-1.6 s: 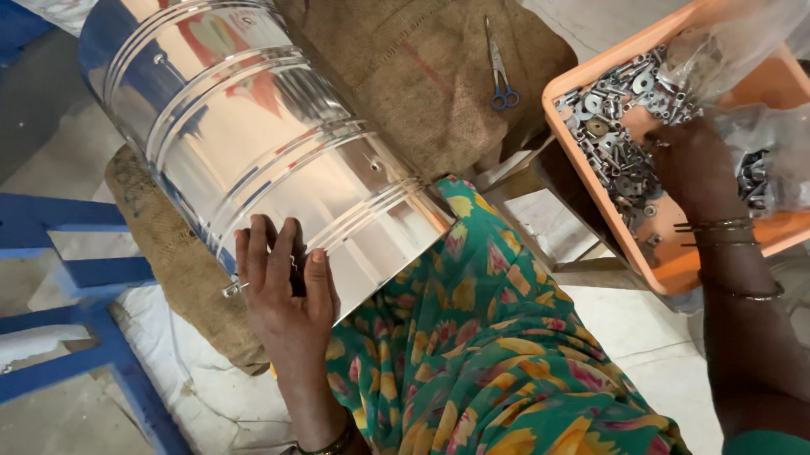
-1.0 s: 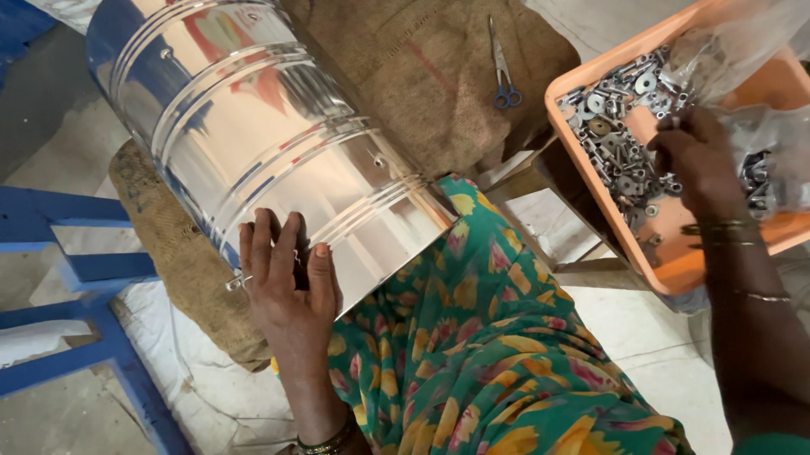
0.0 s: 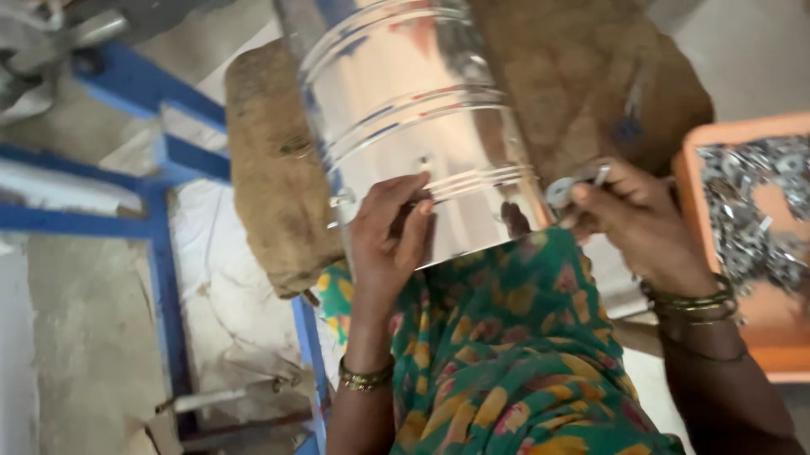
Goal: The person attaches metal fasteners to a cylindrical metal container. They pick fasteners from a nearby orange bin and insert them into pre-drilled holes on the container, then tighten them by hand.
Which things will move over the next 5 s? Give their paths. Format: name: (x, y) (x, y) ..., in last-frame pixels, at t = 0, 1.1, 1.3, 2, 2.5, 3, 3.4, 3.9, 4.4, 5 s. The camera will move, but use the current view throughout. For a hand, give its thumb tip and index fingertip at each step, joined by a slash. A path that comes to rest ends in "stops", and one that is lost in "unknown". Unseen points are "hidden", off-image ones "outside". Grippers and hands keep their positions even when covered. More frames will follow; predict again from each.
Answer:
shiny steel cylindrical container: (411, 120) (366, 143) (365, 143) (356, 143) (353, 148) (349, 150) (341, 152) (378, 135) (399, 98) (406, 91)
steel bolt: (600, 177) (448, 173) (432, 185) (447, 178) (432, 158) (412, 164) (407, 172) (409, 168) (412, 162) (411, 161)
flat metal washer: (561, 192) (407, 188) (405, 186) (444, 179) (428, 162) (404, 175) (399, 178) (408, 172) hidden hidden
left hand: (428, 203)/(422, 176) (413, 200)/(401, 168) (413, 200)/(399, 166) (421, 213)/(410, 177) (377, 196)/(380, 171) (385, 198)/(389, 179) (379, 201)/(385, 182) (427, 201)/(386, 156) (421, 170)/(412, 152) (417, 163)/(409, 159)
right hand: (580, 189)/(568, 188) (462, 182)/(454, 161) (452, 188)/(446, 173) (459, 178)/(455, 162) (450, 151)/(438, 142) (435, 156)/(417, 145) (420, 167)/(414, 154) (461, 164)/(450, 126) (525, 202)/(516, 172) outside

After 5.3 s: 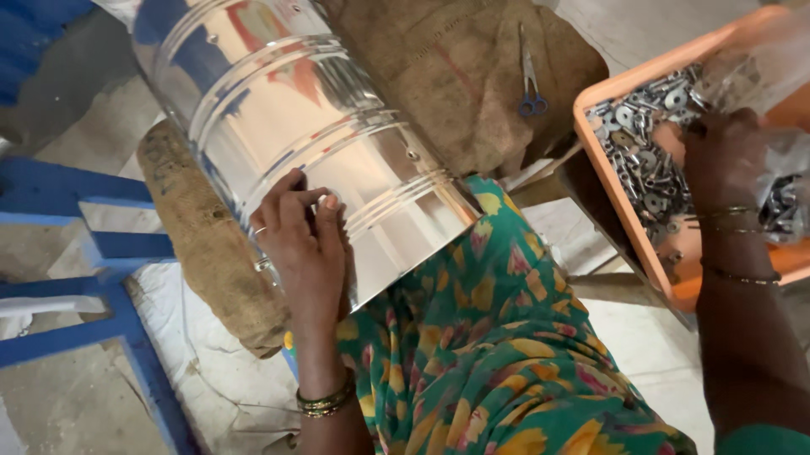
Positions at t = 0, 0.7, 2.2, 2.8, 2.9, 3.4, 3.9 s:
shiny steel cylindrical container: (297, 139) (288, 166) (260, 175) (259, 172) (258, 173) (260, 180) (261, 185)
steel bolt: (321, 201) (318, 202) (314, 213) (316, 211) (315, 212) (314, 216) (315, 220)
left hand: (329, 201)/(322, 197) (329, 203)/(310, 185) (330, 212)/(315, 209) (331, 211)/(314, 208) (331, 212)/(313, 209) (331, 216)/(316, 215) (331, 219)/(314, 216)
right hand: (697, 139)/(701, 130) (456, 308)/(446, 300) (440, 192)/(420, 189) (429, 180)/(400, 178) (431, 186)/(409, 179) (439, 182)/(420, 182) (403, 185)/(374, 179)

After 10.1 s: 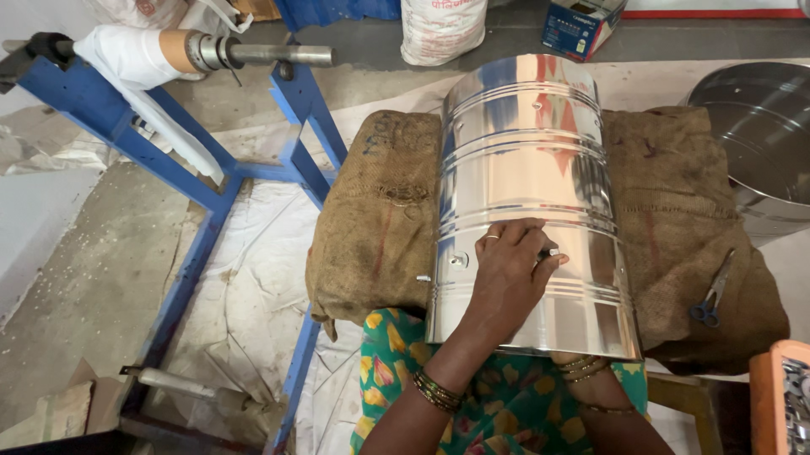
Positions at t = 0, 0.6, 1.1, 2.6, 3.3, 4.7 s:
shiny steel cylindrical container: (530, 206) (530, 208) (530, 209) (532, 208) (502, 197) (528, 216)
steel bolt: (552, 252) (553, 253) (552, 254) (551, 252) (471, 239) hidden
left hand: (561, 260)/(548, 250) (562, 262)/(550, 249) (565, 259)/(550, 247) (566, 258)/(551, 239) (482, 246)/(472, 236) (524, 295)/(520, 253)

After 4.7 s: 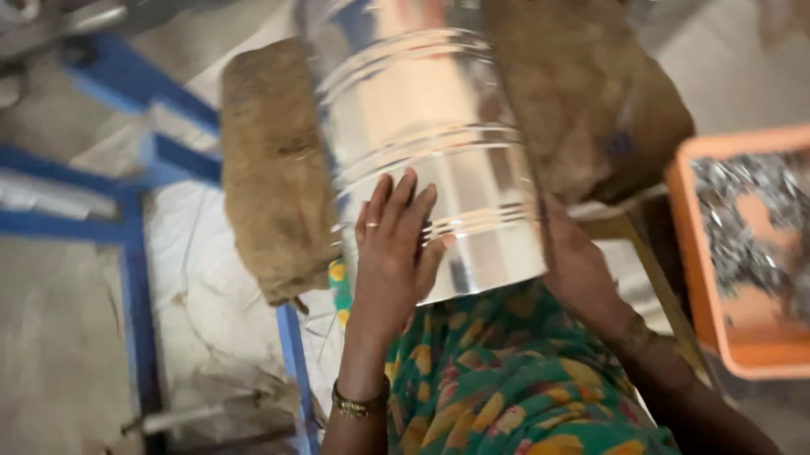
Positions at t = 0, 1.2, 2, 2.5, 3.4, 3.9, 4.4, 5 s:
shiny steel cylindrical container: (420, 142) (446, 132) (442, 128) (439, 128) (410, 150) (379, 161) stops
steel bolt: hidden hidden hidden hidden (478, 185) (428, 178) (439, 181) (453, 185)
flat metal washer: hidden hidden hidden (771, 206) (471, 186) (428, 194) (443, 169) (448, 187)
left hand: (441, 236)/(420, 193) (449, 218)/(436, 203) (449, 219)/(434, 203) (448, 219)/(434, 202) (398, 200)/(398, 171) (407, 215)/(402, 177) (417, 211)/(391, 156) (419, 212)/(399, 158)
right hand: (537, 253)/(542, 193) (731, 231)/(740, 237) (726, 230)/(735, 232) (782, 214)/(782, 211) (490, 181)/(496, 175) (442, 197)/(437, 188) (451, 176)/(455, 173) (459, 193)/(453, 192)

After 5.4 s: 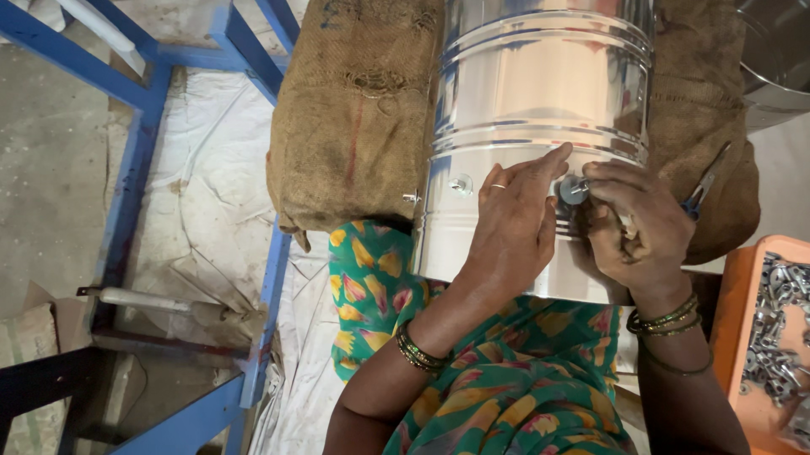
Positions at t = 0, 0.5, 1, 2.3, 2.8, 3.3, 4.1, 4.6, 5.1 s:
shiny steel cylindrical container: (538, 139) (539, 139) (554, 124) (596, 116) (598, 120) (591, 117) (572, 124) (551, 126) (547, 121)
steel bolt: (581, 187) (579, 191) hidden (531, 187) (544, 190) (553, 186) (559, 185) (550, 193) (549, 189)
left hand: (546, 204)/(565, 144) (547, 209)/(567, 147) (573, 209)/(601, 174) (535, 196)/(537, 182) (550, 200)/(550, 182) (558, 193)/(558, 179) (565, 195)/(563, 178) (557, 202)/(554, 184) (553, 198)/(550, 182)
right hand: (601, 201)/(593, 186) (605, 203)/(592, 173) (621, 203)/(629, 164) outside outside (801, 300)/(801, 309) (510, 318)/(498, 317) (557, 237)/(553, 218) (569, 229)/(552, 213)

